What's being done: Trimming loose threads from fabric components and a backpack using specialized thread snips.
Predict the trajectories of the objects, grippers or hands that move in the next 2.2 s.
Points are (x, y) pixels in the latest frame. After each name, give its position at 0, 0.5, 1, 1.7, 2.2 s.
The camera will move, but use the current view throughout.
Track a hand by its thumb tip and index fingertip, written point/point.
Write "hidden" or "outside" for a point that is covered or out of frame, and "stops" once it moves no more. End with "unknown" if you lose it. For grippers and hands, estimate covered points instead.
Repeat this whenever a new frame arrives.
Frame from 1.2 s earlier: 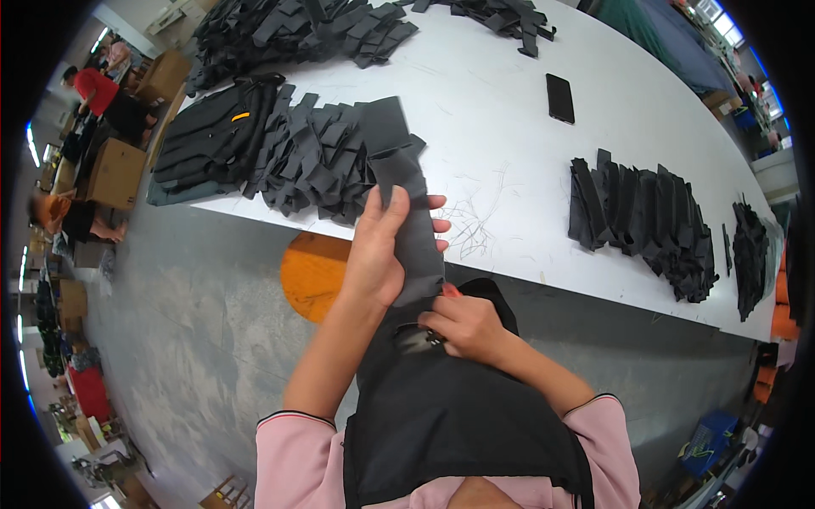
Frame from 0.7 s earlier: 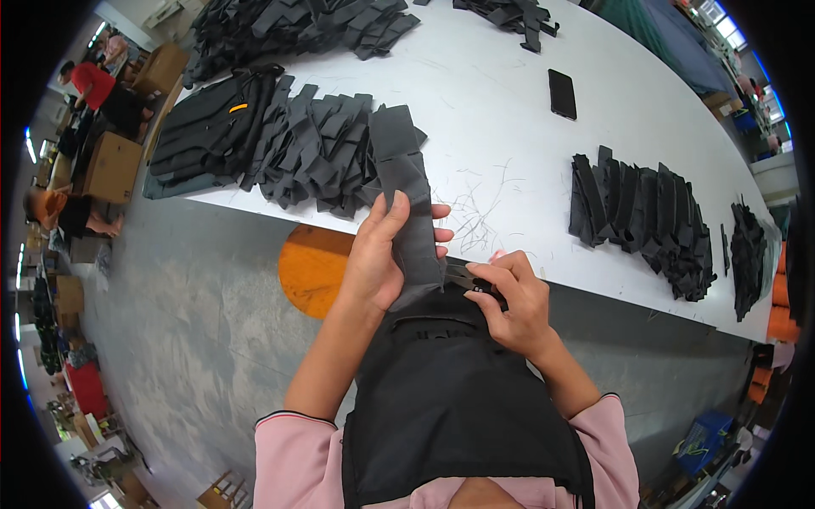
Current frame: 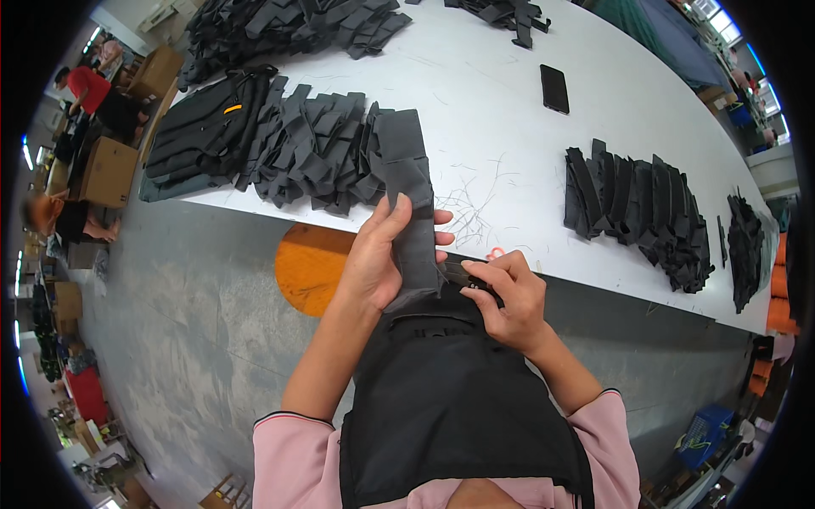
dark gray fabric strap: (411, 214) (425, 221) (426, 221) (430, 238) (448, 271)
thread snips with red loop: (471, 279) (470, 283) (468, 285) (474, 253) (490, 220)
left hand: (403, 193)/(421, 194) (422, 204)/(434, 205) (420, 204)/(435, 206) (418, 228)/(440, 224) (448, 286)/(446, 265)
right hand: (469, 286)/(471, 262) (473, 294)/(466, 273) (470, 294)/(472, 280) (470, 268)/(467, 235) (469, 211)/(470, 218)

